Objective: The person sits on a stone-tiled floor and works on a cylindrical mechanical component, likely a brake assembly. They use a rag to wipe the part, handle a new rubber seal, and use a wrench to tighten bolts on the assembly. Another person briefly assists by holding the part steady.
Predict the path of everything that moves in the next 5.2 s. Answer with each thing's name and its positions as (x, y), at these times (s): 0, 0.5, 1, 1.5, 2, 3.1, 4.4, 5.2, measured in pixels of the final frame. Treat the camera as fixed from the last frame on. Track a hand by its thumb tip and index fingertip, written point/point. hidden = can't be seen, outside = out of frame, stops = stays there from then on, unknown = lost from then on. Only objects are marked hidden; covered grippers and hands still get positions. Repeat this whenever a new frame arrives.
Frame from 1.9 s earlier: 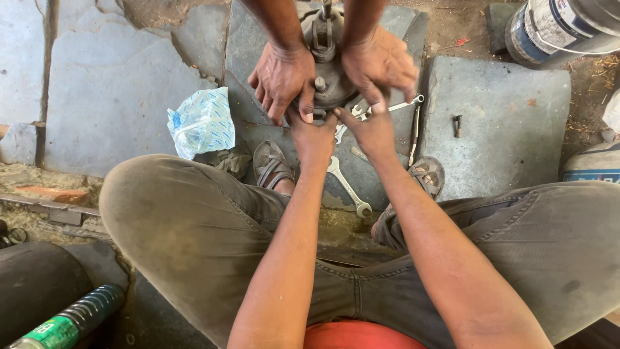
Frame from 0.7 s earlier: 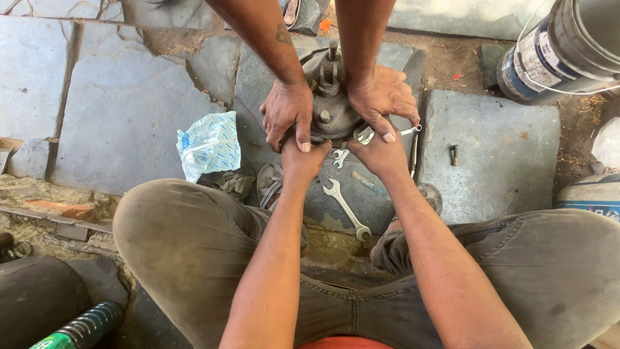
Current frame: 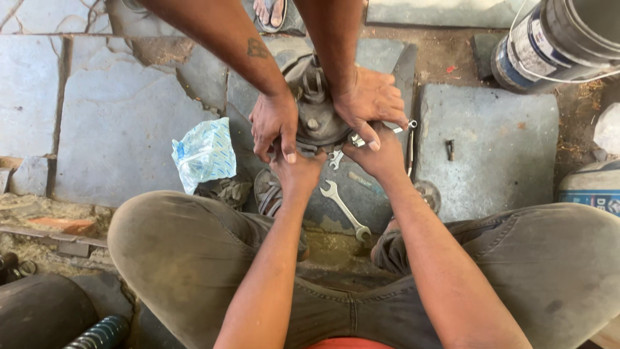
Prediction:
grey metal brake chamber: (316, 109) (315, 108) (318, 111) (316, 91) (325, 113) (325, 112) (335, 97) (315, 123)
metal clamp ring: (311, 147) (310, 148) (312, 152) (320, 131) (334, 99) (332, 100) (343, 85) (340, 64)
left hand: (324, 152)/(284, 128) (324, 150)/(284, 130) (327, 156)/(295, 143) (240, 66)/(248, 66) (318, 84)/(317, 89) (314, 86)/(309, 89) (317, 73)/(318, 80) (349, 155)/(348, 142)
right hand: (346, 148)/(364, 122) (348, 148)/(362, 126) (348, 146)/(364, 121) (326, 148)/(360, 132) (348, 190)/(345, 177) (346, 180)/(351, 155) (339, 162)/(349, 153) (330, 160)/(360, 130)

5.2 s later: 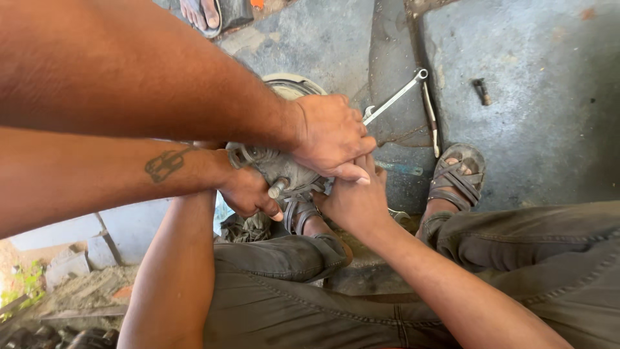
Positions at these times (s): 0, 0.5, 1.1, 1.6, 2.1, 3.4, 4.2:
grey metal brake chamber: (283, 160) (282, 156) (279, 109) (294, 91) (296, 98) (301, 108) (288, 120)
metal clamp ring: (286, 81) (297, 78) (298, 148) (307, 136) (310, 141) (317, 152) (313, 159)
left hand: (331, 186)/(330, 166) (272, 212)/(264, 209) (265, 132)/(267, 126) (238, 59)/(248, 63) (237, 45)/(236, 59) (260, 98)/(271, 102) (236, 89)/(256, 92)
right hand: (315, 195)/(338, 149) (320, 194)/(337, 152) (330, 161)/(349, 136) (324, 143)/(338, 113) (320, 150)/(334, 151) (371, 105)/(369, 99) (338, 148)/(340, 136)

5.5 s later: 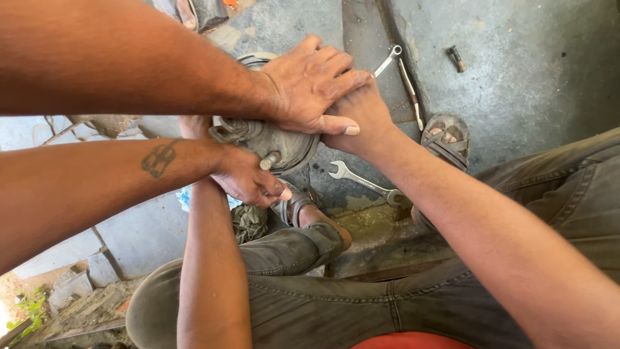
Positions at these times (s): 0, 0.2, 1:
grey metal brake chamber: (271, 138) (267, 150) (253, 122)
metal clamp ring: (302, 160) (297, 172) (253, 99)
left hand: (263, 206)/(277, 197) (347, 139)/(353, 85) (355, 158)/(350, 111)
right hand: (321, 123)/(313, 92) (324, 133)/(311, 99) (311, 161)/(303, 128)

